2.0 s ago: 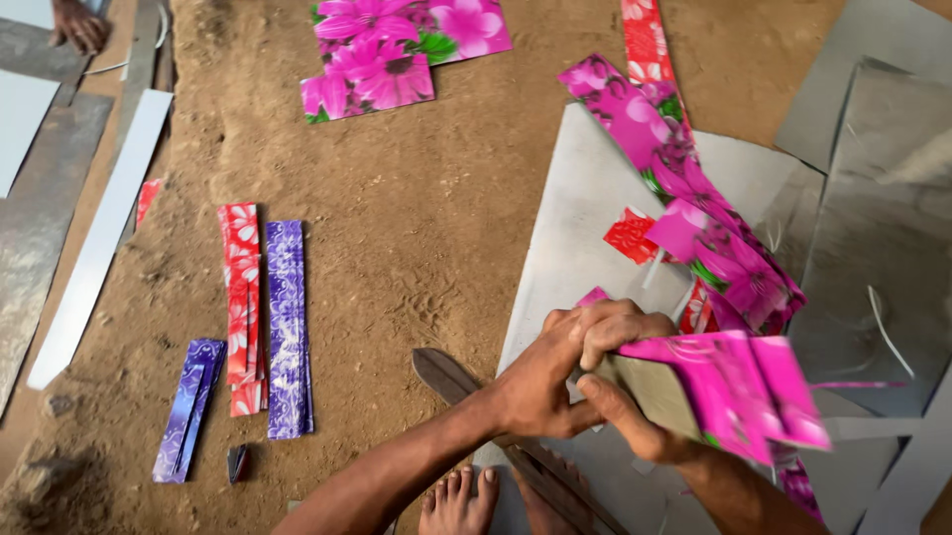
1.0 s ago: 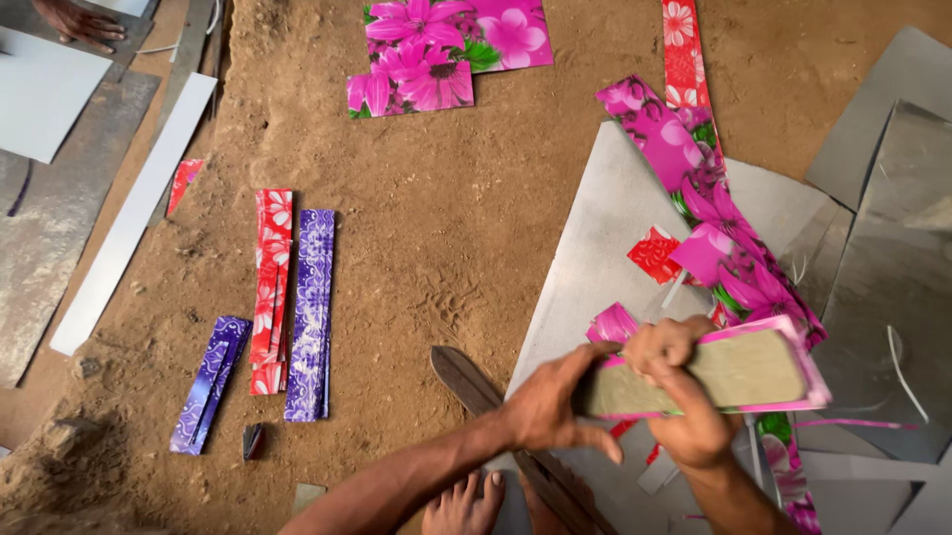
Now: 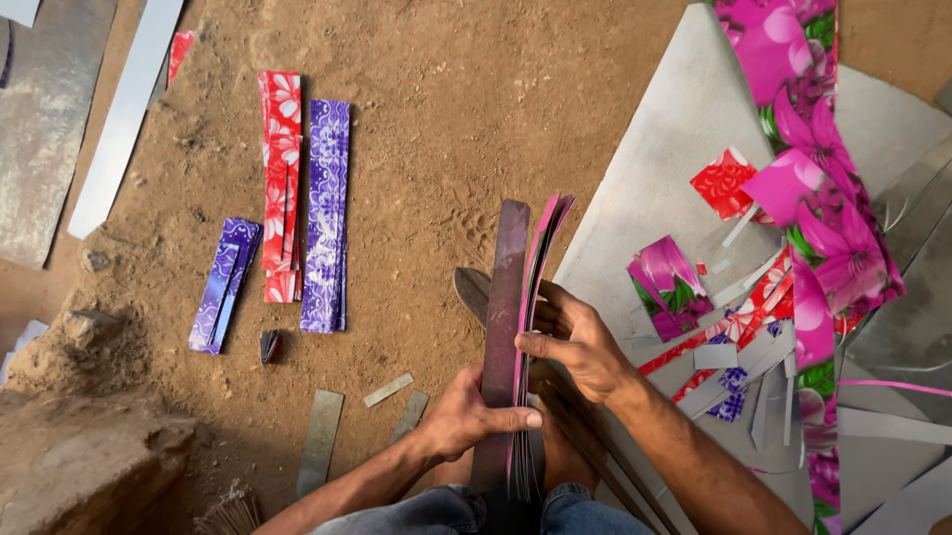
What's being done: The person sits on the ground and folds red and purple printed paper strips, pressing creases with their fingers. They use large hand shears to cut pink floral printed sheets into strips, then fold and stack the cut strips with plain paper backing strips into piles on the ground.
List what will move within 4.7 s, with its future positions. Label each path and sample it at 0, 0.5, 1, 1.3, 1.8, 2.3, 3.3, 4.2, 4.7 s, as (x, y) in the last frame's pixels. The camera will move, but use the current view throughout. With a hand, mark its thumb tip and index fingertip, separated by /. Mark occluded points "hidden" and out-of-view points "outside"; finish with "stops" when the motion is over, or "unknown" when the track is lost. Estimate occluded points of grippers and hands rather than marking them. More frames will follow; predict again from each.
stack of pink strips with metal template strip: (516, 349) (509, 347) (496, 346) (480, 342) (382, 251) (383, 256) (377, 291) (378, 263) (378, 263)
large metal hand shears: (565, 404) (565, 404) (565, 404) (565, 404) (547, 381) stops
left hand: (534, 417)/(532, 376) (529, 416)/(527, 372) (521, 418)/(521, 378) (508, 404)/(507, 375) (397, 315)/(354, 281) (403, 313)/(357, 282) (447, 219)/(420, 172) (472, 255)/(445, 209) (462, 236)/(437, 189)
right hand: (519, 343)/(515, 291) (516, 340)/(509, 293) (502, 342)/(499, 297) (504, 344)/(513, 282) (566, 387)/(568, 361) (584, 442)/(596, 402) (649, 254)/(647, 224) outside outside

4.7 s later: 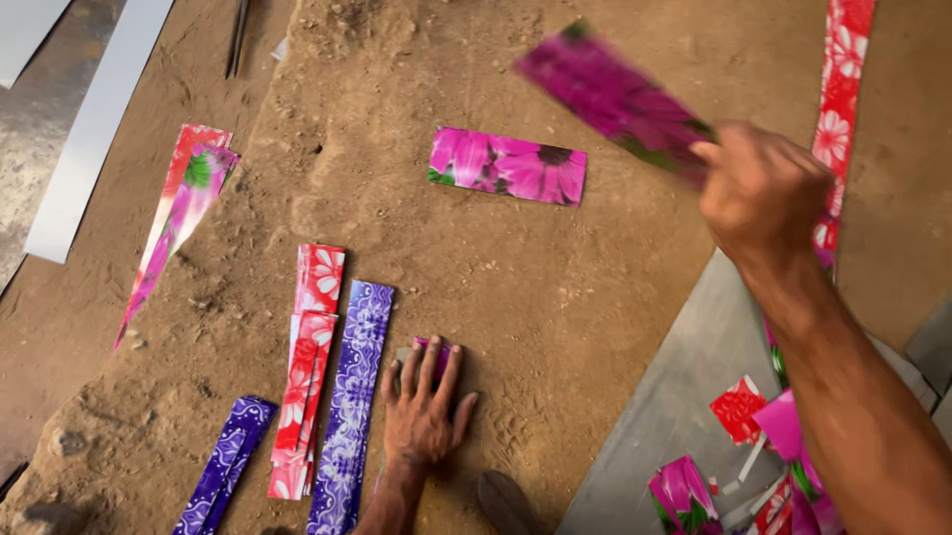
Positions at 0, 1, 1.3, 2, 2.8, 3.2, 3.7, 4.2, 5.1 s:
large pink floral rectangular sheet: (625, 107) (608, 396) (631, 401) (627, 402) (627, 417) (622, 393) (625, 422) (625, 422) (608, 392)
purple printed strip with plain grey back: (351, 409) (351, 409) (351, 409) (351, 409) (351, 409) (340, 355) (368, 353) outside (518, 517)
small pink floral offcut: (683, 493) (679, 472) (715, 474) (721, 490) outside stops
left hand: (473, 395)/(454, 346) outside/(494, 528) outside (564, 518)/(553, 481) (491, 453)/(489, 434) (330, 371)/(319, 360) (339, 392)/(329, 384) (546, 503)/(569, 496) (513, 509)/(477, 436)
right hand: (702, 146)/(725, 154) (628, 482)/(646, 459) (690, 486)/(702, 472) (685, 488)/(733, 457) (648, 490)/(702, 456) (616, 447)/(681, 393) (674, 437)/(706, 417) outside (623, 455)/(679, 408)

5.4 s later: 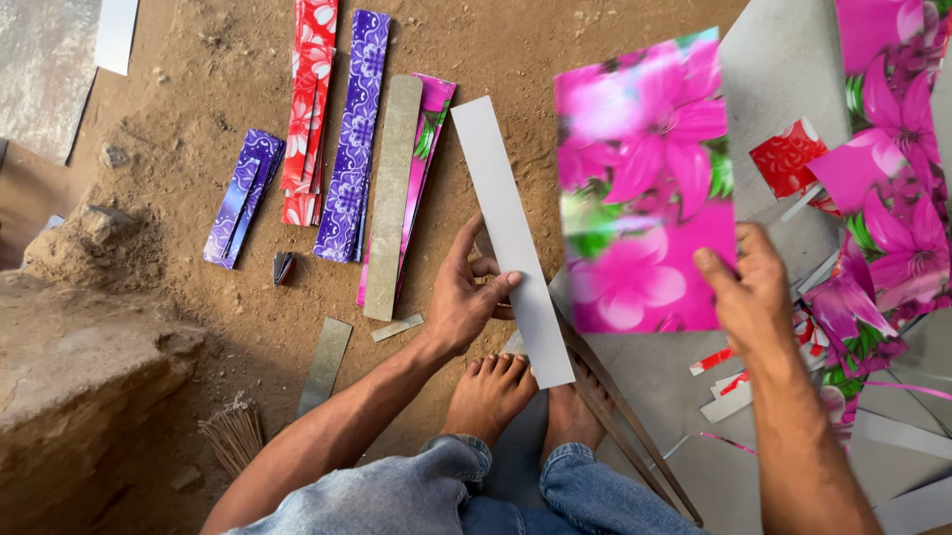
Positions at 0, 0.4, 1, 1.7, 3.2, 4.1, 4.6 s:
large metal hand shears: (592, 374) (592, 374) (592, 374) (592, 374) (581, 363) (615, 403) (615, 378)
large pink floral rectangular sheet: (647, 186) (544, 245) (541, 237) (539, 235) (650, 120) (691, 176) (688, 189)
purple printed strip with plain grey back: (513, 242) (486, 266) (487, 257) (485, 256) (556, 118) (617, 157) (610, 175)
left hand: (518, 277)/(484, 213) (490, 290)/(455, 234) (489, 285)/(457, 236) (496, 314)/(464, 259) (538, 156)/(507, 60) (602, 175)/(589, 99) (595, 192)/(581, 122)
right hand: (696, 257)/(706, 239) (598, 290)/(594, 273) (530, 383)/(514, 336) (529, 379)/(512, 341) (624, 490)/(641, 483) outside outside/(606, 527)

